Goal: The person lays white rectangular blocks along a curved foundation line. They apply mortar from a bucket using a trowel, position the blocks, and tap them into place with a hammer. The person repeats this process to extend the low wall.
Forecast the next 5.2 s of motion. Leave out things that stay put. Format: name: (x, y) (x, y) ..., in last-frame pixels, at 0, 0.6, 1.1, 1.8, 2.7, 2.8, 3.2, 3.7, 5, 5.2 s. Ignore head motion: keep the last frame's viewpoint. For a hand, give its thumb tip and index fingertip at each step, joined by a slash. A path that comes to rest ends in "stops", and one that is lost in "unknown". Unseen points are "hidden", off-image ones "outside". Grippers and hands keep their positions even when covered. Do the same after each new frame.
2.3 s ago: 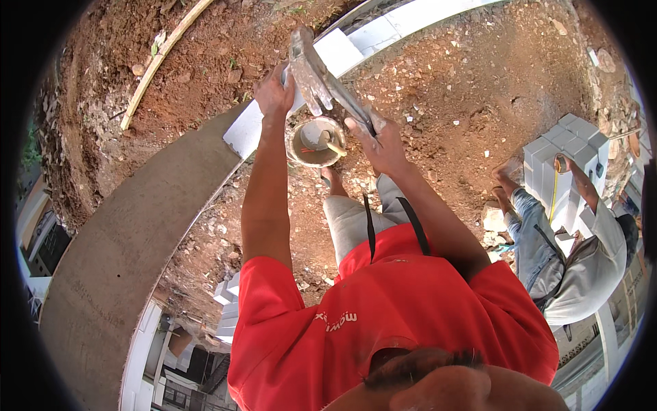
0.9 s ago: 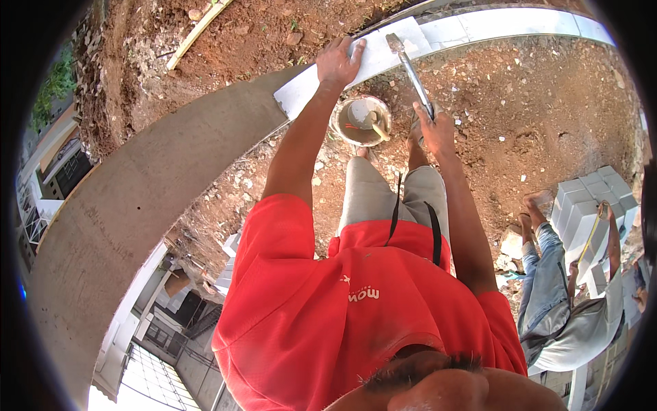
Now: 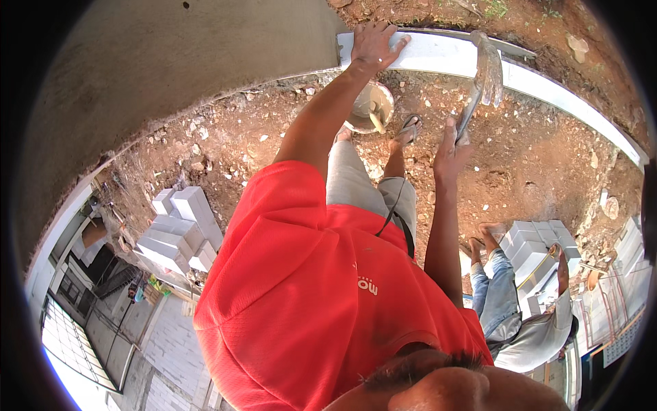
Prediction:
metal claw hammer: (476, 95) (440, 92) (399, 151) (342, 93) (399, 110) (395, 107) (394, 93) (406, 85) (398, 79) (398, 75)
left hand: (405, 41)/(394, 28) (401, 39)/(385, 19) (394, 62)/(417, 23) (391, 63)/(420, 29) (362, 51)/(362, 24) (361, 51)/(360, 24) (366, 52)/(358, 25) (371, 54)/(358, 27) (366, 54)/(361, 28) (365, 55)/(361, 23)
right hand: (449, 121)/(441, 128) (432, 126)/(425, 135) (394, 145)/(387, 148) (335, 89)/(331, 94) (378, 137)/(390, 129) (377, 132)/(389, 125) (383, 115)/(387, 118) (394, 111)/(400, 114) (387, 113)/(400, 113) (392, 109)/(398, 116)

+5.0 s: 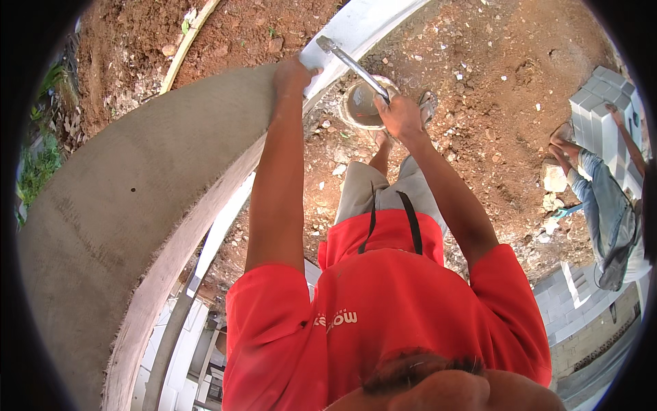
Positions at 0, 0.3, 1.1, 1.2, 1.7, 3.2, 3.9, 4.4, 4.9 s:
metal claw hammer: (354, 68) (351, 65) (369, 56) (377, 64) (382, 48) (445, 192) (448, 162) (416, 186) (394, 205)
left hand: (319, 72)/(297, 58) (318, 74)/(292, 55) (323, 31)/(321, 38) (323, 29)/(321, 36) (322, 33)/(321, 39) (356, 41)/(329, 28) (355, 133)/(351, 122) (271, 193)/(263, 193) (253, 189)/(244, 183)
right hand: (372, 101)/(385, 91) (373, 95)/(386, 94) (409, 76)/(414, 74) (410, 75)/(415, 73) (415, 72)/(419, 63) (432, 202)/(426, 206) (444, 181)/(446, 184) (422, 200)/(421, 203) (392, 236)/(394, 236)

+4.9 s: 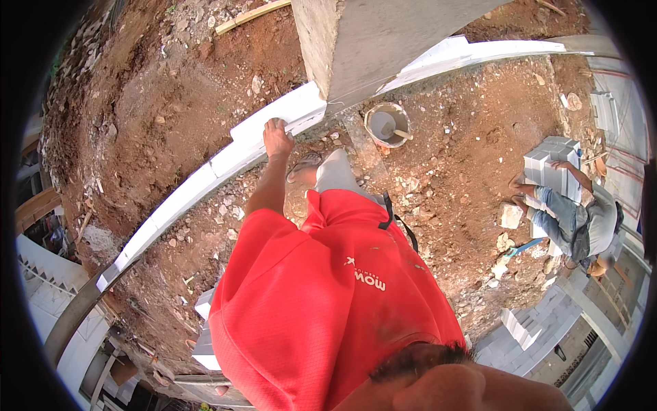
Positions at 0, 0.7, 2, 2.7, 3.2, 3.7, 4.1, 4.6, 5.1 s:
metal claw hammer: (408, 196) (380, 211) (380, 230) (365, 234) (369, 227) (385, 239) (399, 237) (456, 184) (480, 103)
left hand: (286, 136)/(282, 124) (292, 137)/(288, 125) (299, 145)/(291, 119) (299, 147)/(288, 120) (298, 143)/(286, 118) (302, 130)/(288, 107) (307, 131)/(286, 108) (370, 132)/(354, 125) (437, 45)/(426, 35)
right hand: (398, 231)/(396, 234) (376, 231)/(376, 235) (369, 253)/(369, 257) (362, 259)/(361, 262) (366, 240)/(361, 242) (380, 245)/(377, 249) (396, 242)/(393, 244) (452, 192)/(448, 197) (479, 109)/(477, 114)

